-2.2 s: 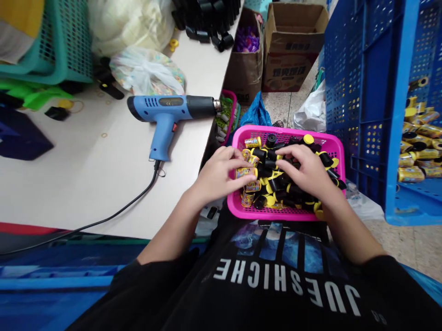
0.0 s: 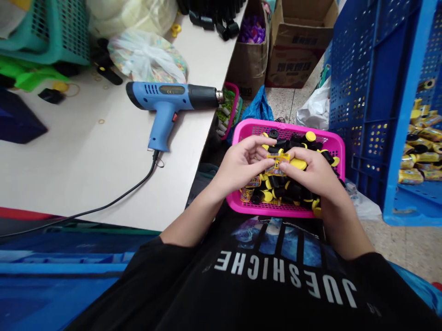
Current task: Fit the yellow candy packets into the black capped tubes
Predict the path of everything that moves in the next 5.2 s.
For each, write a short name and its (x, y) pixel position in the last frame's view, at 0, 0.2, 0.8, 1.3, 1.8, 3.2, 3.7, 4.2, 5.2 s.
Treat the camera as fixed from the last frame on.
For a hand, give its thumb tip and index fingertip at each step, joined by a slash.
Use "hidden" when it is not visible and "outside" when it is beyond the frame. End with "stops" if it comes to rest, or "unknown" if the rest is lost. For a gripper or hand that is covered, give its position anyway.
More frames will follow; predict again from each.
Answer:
black tube with yellow cap: (297, 166) (297, 165) (292, 154) (279, 165) (279, 167) hidden hidden hidden hidden
yellow candy packet: (276, 165) (274, 161) (270, 154) (272, 164) (273, 167) hidden hidden hidden hidden
left hand: (277, 164)/(273, 142) (275, 160)/(273, 146) (264, 150)/(266, 146) (280, 170)/(277, 158) (286, 176)/(284, 160) (252, 129)/(249, 120) (273, 195)/(274, 199) (273, 211)/(268, 210) (278, 165)/(269, 163)
right hand: (278, 167)/(287, 170) (276, 160)/(286, 170) (294, 162)/(298, 147) (295, 160)/(283, 145) (292, 156)/(275, 157) (272, 155)/(272, 152) (277, 160)/(273, 153) unknown

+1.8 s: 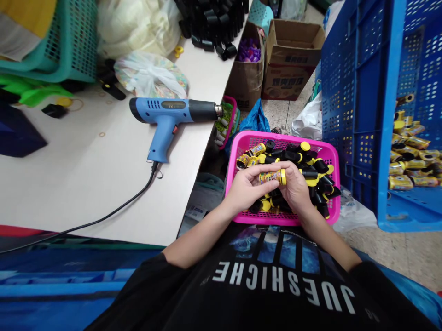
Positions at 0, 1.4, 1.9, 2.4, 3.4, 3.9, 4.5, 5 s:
yellow candy packet: hidden hidden hidden hidden (280, 170) (273, 179) (268, 176) (268, 176)
black tube with yellow cap: hidden hidden hidden hidden hidden hidden (295, 168) (286, 176)
left hand: (282, 185)/(279, 170) (249, 141)/(246, 132) (271, 204)/(271, 208) (271, 221)/(266, 220) (274, 175)/(265, 173) (275, 174)/(267, 161) (268, 167)/(268, 166) (266, 168)/(267, 165)
right hand: (287, 167)/(272, 167) (269, 165)/(268, 161) (273, 170)/(270, 163) unknown

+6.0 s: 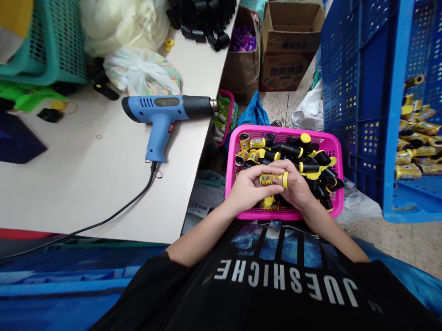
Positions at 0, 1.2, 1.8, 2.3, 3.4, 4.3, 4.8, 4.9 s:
yellow candy packet: (271, 179) (245, 165) (245, 165) (245, 165) (245, 165) hidden hidden hidden
black tube with yellow cap: (276, 179) (246, 165) (246, 165) (246, 165) (246, 165) hidden hidden hidden
black tube with yellow cap: hidden (294, 183) (291, 191) (290, 181) (329, 172) (301, 178) (302, 171) (305, 165)
left hand: (285, 189)/(283, 174) (290, 186)/(287, 172) (286, 184)/(288, 180) (285, 185)/(283, 176) (277, 208)/(280, 206) (282, 177)/(273, 156) (277, 171)/(275, 164) (275, 168)/(274, 163)
right hand: (291, 176)/(274, 169) (297, 186)/(294, 164) (278, 193)/(272, 173) (285, 181)/(277, 157) (322, 166)/(321, 160) (284, 174)/(290, 180) (309, 163)/(299, 158) (313, 164)/(306, 150)

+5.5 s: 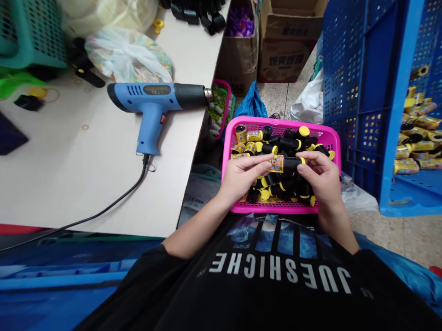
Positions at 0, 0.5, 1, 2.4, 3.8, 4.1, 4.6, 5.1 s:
black tube with yellow cap: (291, 165) (276, 170) (273, 177) hidden hidden hidden hidden hidden
yellow candy packet: (276, 164) (270, 170) (271, 177) hidden hidden hidden hidden hidden
black tube with yellow cap: hidden hidden hidden (313, 191) (295, 168) (293, 168) (306, 176) (296, 166)
left hand: (272, 164)/(272, 156) (280, 178)/(279, 162) (289, 188)/(288, 171) (275, 169)/(267, 173) (272, 165)/(272, 162) (272, 165)/(274, 162) (278, 170)/(275, 161) (277, 168)/(276, 161)
right hand: (295, 166)/(296, 156) (288, 173)/(283, 159) (284, 172)/(269, 166) (309, 166)/(298, 167) (302, 166)/(307, 152) (299, 160)/(299, 153) (311, 151)/(296, 171) (308, 148)/(296, 157)

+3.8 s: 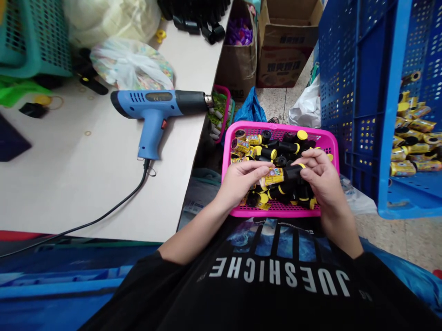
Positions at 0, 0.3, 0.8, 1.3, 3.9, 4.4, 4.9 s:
black tube with yellow cap: (294, 172) (292, 171) (305, 179) (294, 170) hidden hidden hidden
left hand: (271, 168)/(271, 166) (271, 169)/(273, 166) (277, 174)/(274, 165) (276, 172)/(275, 165) (274, 171)/(275, 164) (270, 216)/(267, 217) (257, 168)/(251, 152)
right hand: (300, 170)/(305, 156) (298, 164)/(297, 157) (308, 155)/(294, 174) (306, 152)/(294, 161) unknown

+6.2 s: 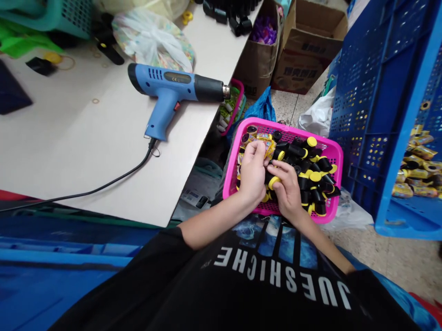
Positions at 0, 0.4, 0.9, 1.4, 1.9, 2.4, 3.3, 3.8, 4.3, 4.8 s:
yellow candy packet: (265, 148) (280, 158) (281, 172) (282, 171) (280, 178) (264, 152) hidden hidden hidden hidden
black tube with yellow cap: (273, 181) (315, 161) (297, 173) (288, 172) (285, 179) (267, 153) hidden hidden hidden hidden
left hand: (265, 140)/(264, 150) (280, 158)/(274, 155) (283, 166)/(284, 163) (292, 183)/(290, 166) (296, 192)/(295, 174) (273, 164)/(274, 149) (275, 190)/(275, 190) (272, 186)/(274, 186) (287, 216)/(274, 207) (285, 202)/(279, 188)
right hand: (273, 187)/(265, 169) (315, 168)/(317, 152) (301, 171)/(298, 164) (292, 180)/(303, 162) (300, 175)/(285, 169) (316, 165)/(311, 163) (318, 169)/(309, 172) (283, 200)/(277, 198) (285, 193)/(281, 186) (282, 189)/(278, 176)

